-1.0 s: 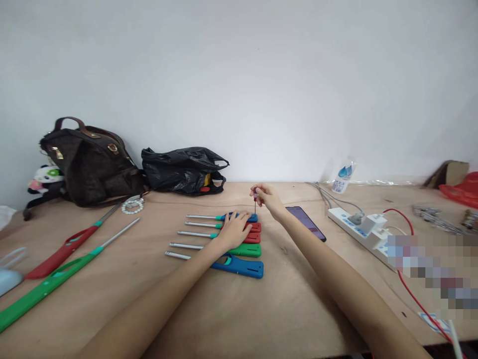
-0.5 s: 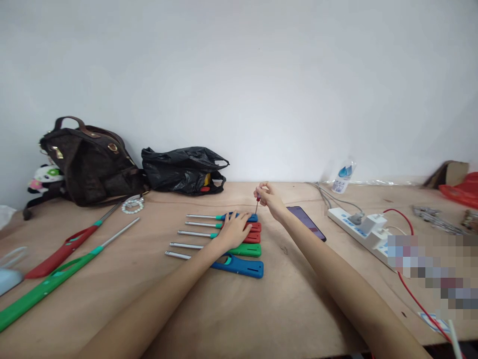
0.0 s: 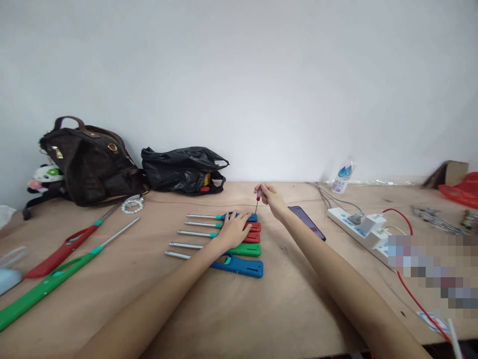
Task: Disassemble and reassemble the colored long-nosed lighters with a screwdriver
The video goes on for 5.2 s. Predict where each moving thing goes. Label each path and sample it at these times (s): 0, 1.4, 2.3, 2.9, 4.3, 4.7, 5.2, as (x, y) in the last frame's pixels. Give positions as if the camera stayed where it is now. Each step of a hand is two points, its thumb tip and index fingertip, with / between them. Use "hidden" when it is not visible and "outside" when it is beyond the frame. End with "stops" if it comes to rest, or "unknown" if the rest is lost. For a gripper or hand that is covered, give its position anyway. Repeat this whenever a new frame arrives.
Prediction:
small purple-handled screwdriver: (258, 197) (258, 198) (257, 198) (260, 192) (273, 210) (266, 216) (279, 230)
right hand: (260, 181)/(257, 191) (256, 186)/(258, 188) (255, 187)/(256, 189) (257, 185)/(257, 188) (255, 213)/(252, 212) (270, 220)/(267, 224) (281, 235)/(278, 239)

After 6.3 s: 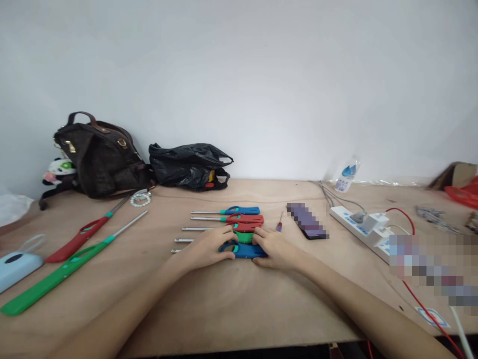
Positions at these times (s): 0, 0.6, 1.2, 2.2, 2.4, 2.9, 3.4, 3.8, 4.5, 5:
blue long-nosed lighter: (239, 251) (240, 242) (239, 243) (238, 248) (238, 248) (239, 252) (243, 261) (246, 269) stops
left hand: (235, 255)/(237, 246) (235, 245)/(238, 235) (228, 238)/(232, 240) (229, 239)/(236, 239) (228, 239)/(235, 240) (232, 235)/(230, 246) (235, 241)/(232, 252) (238, 248)/(233, 258) stops
right hand: (255, 260)/(255, 248) (252, 250)/(254, 239) (251, 251)/(255, 241) (248, 259)/(253, 246) (248, 260)/(251, 250) (243, 259)/(243, 259) (245, 258)/(249, 266) (254, 270)/(253, 271) (254, 270)/(256, 269) (254, 268)/(257, 267)

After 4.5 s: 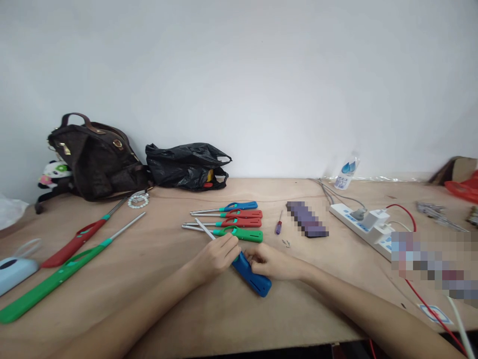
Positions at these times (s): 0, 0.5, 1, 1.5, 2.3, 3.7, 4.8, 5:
blue long-nosed lighter: (246, 269) (247, 270) (247, 268) (246, 267) (247, 267) (242, 247) (239, 236) (239, 240)
left hand: (238, 249)/(232, 261) (237, 249)/(234, 260) (235, 247)/(236, 257) (239, 247)/(241, 249) (241, 245)/(240, 251) (234, 239)/(230, 244) (229, 236)/(211, 229) (232, 233)/(231, 233)
right hand: (254, 270)/(256, 269) (253, 269)/(257, 268) (253, 266)/(258, 266) (254, 265)/(259, 264) (254, 265)/(254, 264) (248, 254)/(256, 258) (256, 240)/(256, 241) (255, 243)/(254, 243)

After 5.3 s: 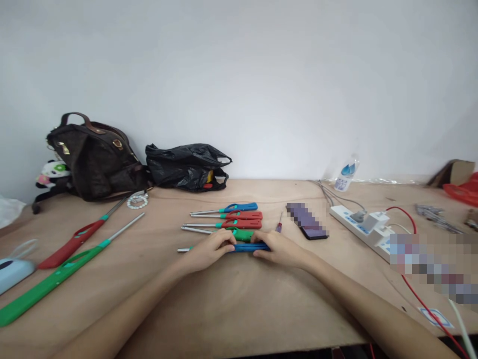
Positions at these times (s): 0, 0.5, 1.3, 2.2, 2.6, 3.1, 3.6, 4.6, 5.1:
blue long-nosed lighter: (240, 247) (240, 255) (241, 257) (242, 256) (243, 255) (243, 256) (243, 256) (249, 255) (248, 260)
lighter metal nozzle with wires and fuel tank: hidden hidden hidden hidden hidden hidden (248, 249) (241, 254) (251, 270)
left hand: (234, 246)/(233, 250) (236, 262)/(232, 243) (240, 253)/(239, 257) (233, 244)/(233, 252) (237, 259)/(230, 254) (242, 271)/(240, 254) (240, 270)/(240, 256) (241, 278)/(238, 254) (239, 266)/(240, 247)
right hand: (255, 254)/(253, 248) (256, 268)/(249, 245) (254, 265)/(254, 255) (255, 264)/(257, 255) (256, 262)/(257, 254) (258, 260)/(254, 252) (252, 251)/(247, 248) (253, 242)/(253, 238) (256, 236)/(255, 232)

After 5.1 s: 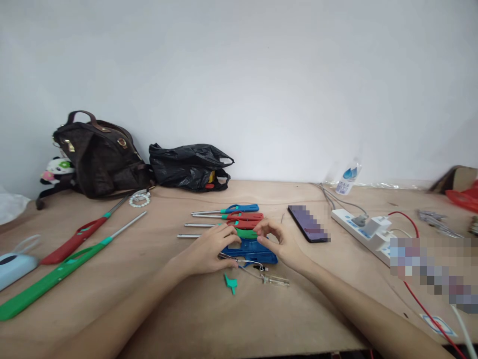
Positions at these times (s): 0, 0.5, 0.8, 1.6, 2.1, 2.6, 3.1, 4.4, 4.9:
left hand: (240, 267)/(241, 248) (228, 239)/(231, 241) (225, 238)/(230, 240) (224, 236)/(228, 235) (227, 233)/(224, 233) (221, 229)/(223, 233) (227, 231)/(224, 231) (225, 232)/(229, 236) (226, 238)/(224, 233)
right hand: (257, 237)/(257, 233) (261, 240)/(255, 238) (262, 241)/(253, 236) (259, 239)/(254, 237) (258, 235)/(256, 234) (257, 235)/(258, 236) (259, 233)/(268, 241) (258, 236)/(256, 237) (254, 244)/(253, 240)

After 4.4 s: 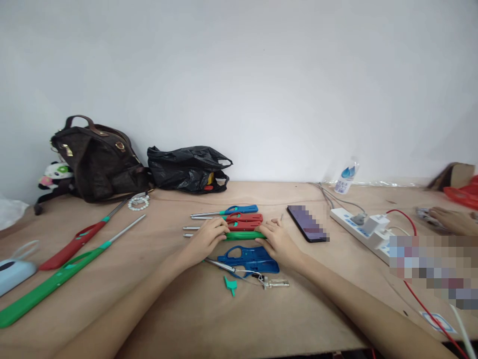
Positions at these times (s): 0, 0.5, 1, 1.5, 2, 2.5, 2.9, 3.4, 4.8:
green long-nosed lighter: (241, 235) (241, 238) (241, 239) (242, 235) (243, 235) (244, 247) (243, 242) (242, 239) (243, 235)
left hand: (225, 233)/(229, 237) (226, 239)/(224, 234) (226, 245)/(232, 229) (224, 242)/(229, 225) (223, 245)/(230, 234) (221, 243)/(226, 246) (228, 240)/(228, 243) (228, 241)/(226, 244) (231, 232)/(233, 236)
right hand: (257, 237)/(255, 238) (253, 245)/(253, 242) (260, 232)/(257, 236) (261, 227)/(259, 233) (266, 224)/(263, 229) (253, 242)/(253, 233) (261, 237)/(253, 237) (263, 235)/(258, 229) (257, 242)/(256, 240)

